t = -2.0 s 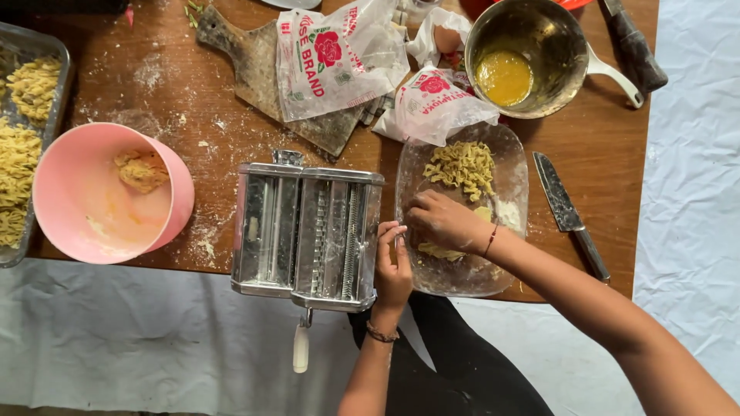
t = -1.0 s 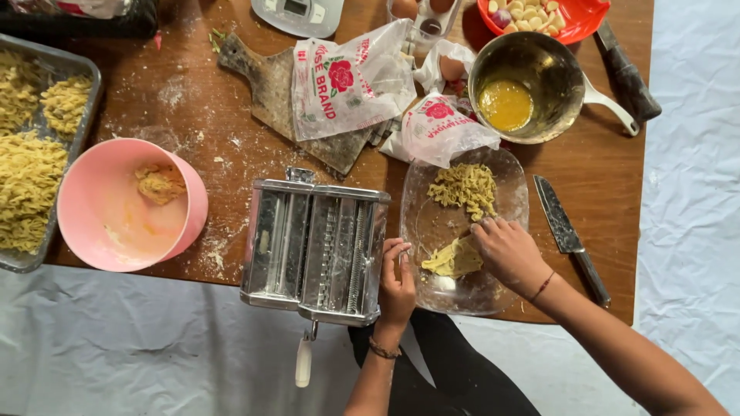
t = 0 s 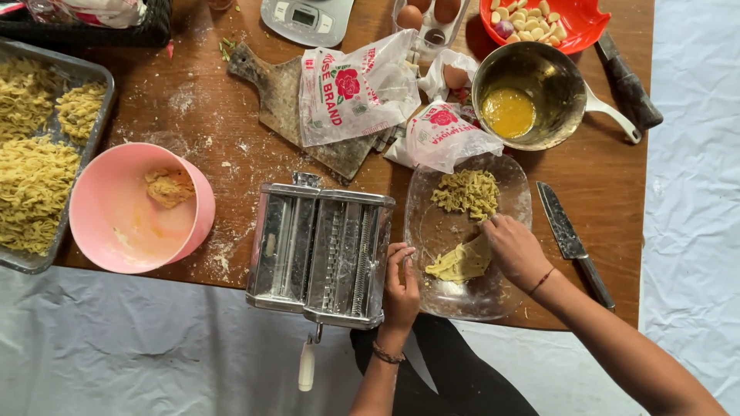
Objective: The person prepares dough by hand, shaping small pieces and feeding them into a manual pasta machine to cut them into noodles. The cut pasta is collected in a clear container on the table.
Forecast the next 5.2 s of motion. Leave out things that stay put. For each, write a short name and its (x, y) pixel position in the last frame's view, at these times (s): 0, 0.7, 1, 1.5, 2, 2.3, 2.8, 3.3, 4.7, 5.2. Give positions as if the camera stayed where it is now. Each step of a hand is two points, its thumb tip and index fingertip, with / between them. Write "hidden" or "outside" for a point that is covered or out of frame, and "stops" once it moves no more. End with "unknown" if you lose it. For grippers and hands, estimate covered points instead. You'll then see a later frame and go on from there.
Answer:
left hand: (407, 260)/(414, 253) (407, 259)/(413, 249) (415, 260)/(419, 248) (420, 262)/(427, 247) (412, 271)/(429, 251) (414, 271)/(430, 254) (428, 274)/(438, 257) (435, 272)/(446, 259) (436, 270)/(436, 247) (438, 265)/(461, 237)
right hand: (499, 242)/(492, 236) (490, 240)/(487, 234) (505, 237)/(490, 234) (505, 234)/(493, 235) (499, 248)/(495, 248) (503, 258)/(489, 239) (505, 250)/(488, 242) (506, 246)/(489, 243) (479, 242)/(478, 239) (484, 237)/(485, 229)

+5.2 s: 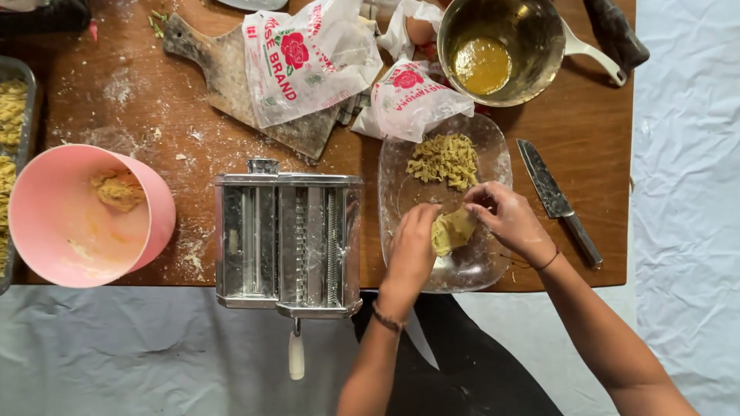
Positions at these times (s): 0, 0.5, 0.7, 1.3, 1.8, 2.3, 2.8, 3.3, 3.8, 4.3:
small flattened piece of yellow dough: (451, 231) (444, 231) (443, 231) (441, 233) (442, 234) (441, 234) (442, 235) (441, 236) (436, 237) (424, 228)
left hand: (421, 241)/(442, 209) (413, 229)/(428, 209) (414, 228)/(428, 207) (414, 231)/(426, 209) (419, 250)/(417, 237) (423, 244)/(418, 238) (428, 240)/(421, 235) (427, 243)/(420, 236) (426, 241)/(420, 231) (406, 243)/(399, 223)
right hand: (466, 206)/(467, 197) (464, 226)/(465, 219) (469, 233)/(465, 219) (457, 228)/(463, 221) (455, 220)/(459, 218) (452, 227)/(461, 223) (455, 229)/(462, 226) (455, 233)/(461, 227) (445, 241)/(448, 229) (431, 225)/(428, 218)

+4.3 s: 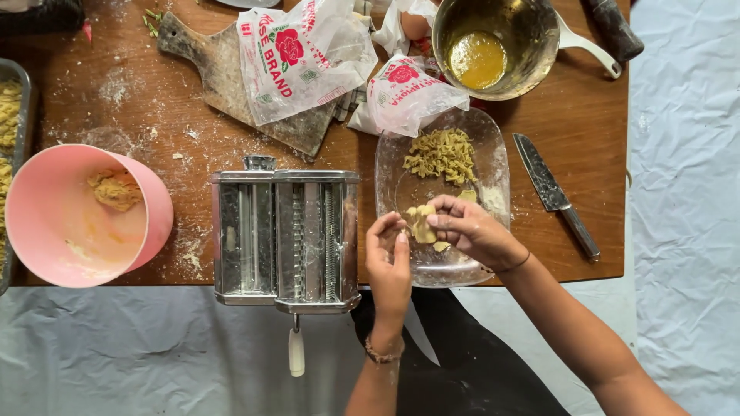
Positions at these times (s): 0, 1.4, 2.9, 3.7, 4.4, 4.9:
small flattened piece of yellow dough: (422, 223) (433, 224) (448, 206) (443, 208) (444, 197) (450, 195)
left hand: (404, 238)/(396, 218) (431, 230)/(410, 185) (439, 206)/(437, 200) (429, 202)/(432, 196) (436, 206)/(427, 185) (439, 211)/(437, 192)
right hand: (429, 219)/(425, 213) (441, 234)/(430, 218) (449, 202)/(448, 188) (457, 187)/(452, 166) (465, 188)/(459, 172) (478, 168)/(476, 153)

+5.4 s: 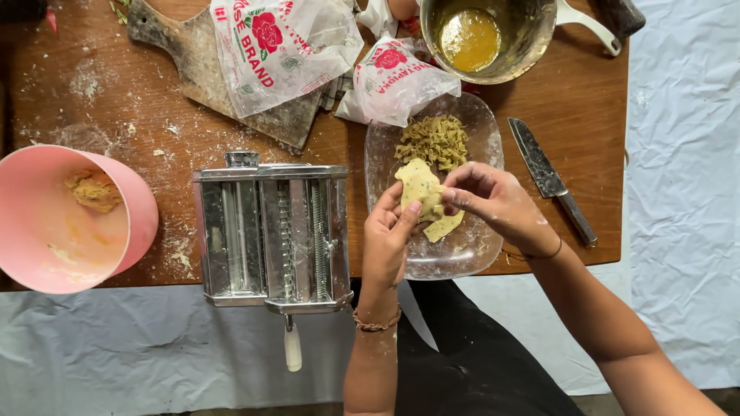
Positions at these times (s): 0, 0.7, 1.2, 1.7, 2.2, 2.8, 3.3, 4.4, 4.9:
small flattened piece of yellow dough: (420, 188) (405, 184) (395, 180) (396, 187) (428, 204) (481, 239) (491, 243) (500, 257) (497, 259)
left hand: (412, 206)/(405, 182) (406, 202)/(388, 176) (402, 201)/(382, 174) (394, 202)/(375, 173) (424, 220)/(415, 193) (483, 249)/(482, 232) (491, 251)/(492, 233) (503, 271)/(493, 246) (499, 272)/(491, 247)
right hand: (442, 195)/(438, 187) (461, 154)/(467, 147) (412, 229)/(406, 221) (409, 199)/(396, 192) (407, 112)/(413, 115) (401, 92)/(402, 88) (408, 87)/(405, 76) (439, 107)/(449, 103) (410, 87)/(406, 88)

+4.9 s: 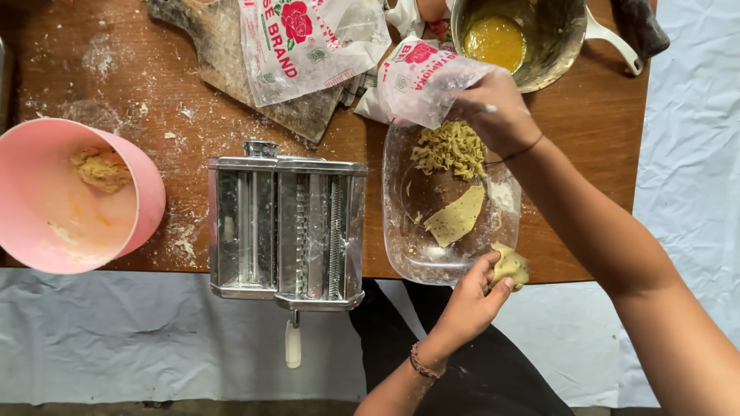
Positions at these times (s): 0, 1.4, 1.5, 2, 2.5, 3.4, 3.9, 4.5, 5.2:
small flattened piece of yellow dough: (509, 267) (511, 270) (512, 270) (511, 273) (505, 265) (446, 211) (442, 208) (449, 202) (454, 206)
left hand: (511, 281)/(502, 255) (515, 283)/(504, 257) (512, 284)/(504, 256) (513, 288)/(506, 260) (512, 274)/(509, 251) (444, 230)/(432, 200) (447, 221)/(427, 193) (442, 216)/(444, 217) (444, 225)/(450, 213)
right hand: (437, 87)/(433, 88) (433, 187)/(427, 181) (438, 163)/(435, 150) (418, 102)/(423, 100) (438, 128)/(427, 114) (451, 201)/(449, 183) (446, 187)/(449, 175) (452, 184)/(457, 171) (463, 184)/(467, 175)

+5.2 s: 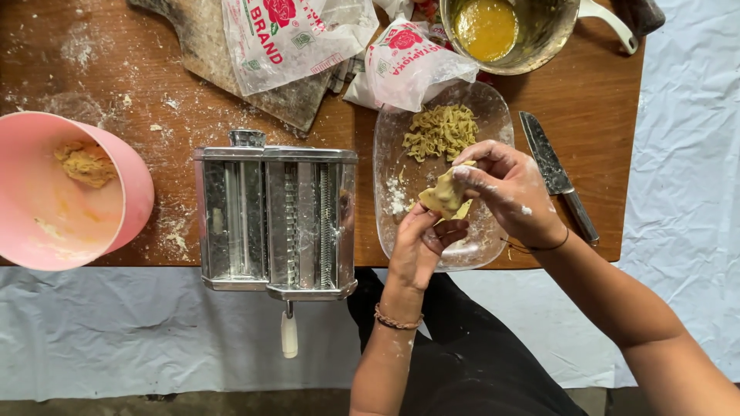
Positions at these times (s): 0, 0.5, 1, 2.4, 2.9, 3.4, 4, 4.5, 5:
small flattened piece of yellow dough: (446, 193) (451, 192) (455, 187) (453, 180) (449, 179) (426, 216) (425, 209) (432, 228) (432, 235)
left hand: (437, 213)/(443, 201) (435, 212)/(438, 203) (450, 219)/(441, 207) (440, 210)/(445, 201) (407, 219)/(407, 193) (378, 209)/(425, 173) (423, 206)/(421, 167) (428, 208)/(428, 181) (444, 239)/(427, 195)
right hand: (455, 169)/(458, 160) (464, 164)/(467, 156) (473, 156)/(474, 147) (459, 166)/(460, 152) (451, 178)/(448, 173) (444, 254)/(419, 174) (456, 239)/(444, 227) (436, 204)/(431, 179) (441, 212)/(441, 215)

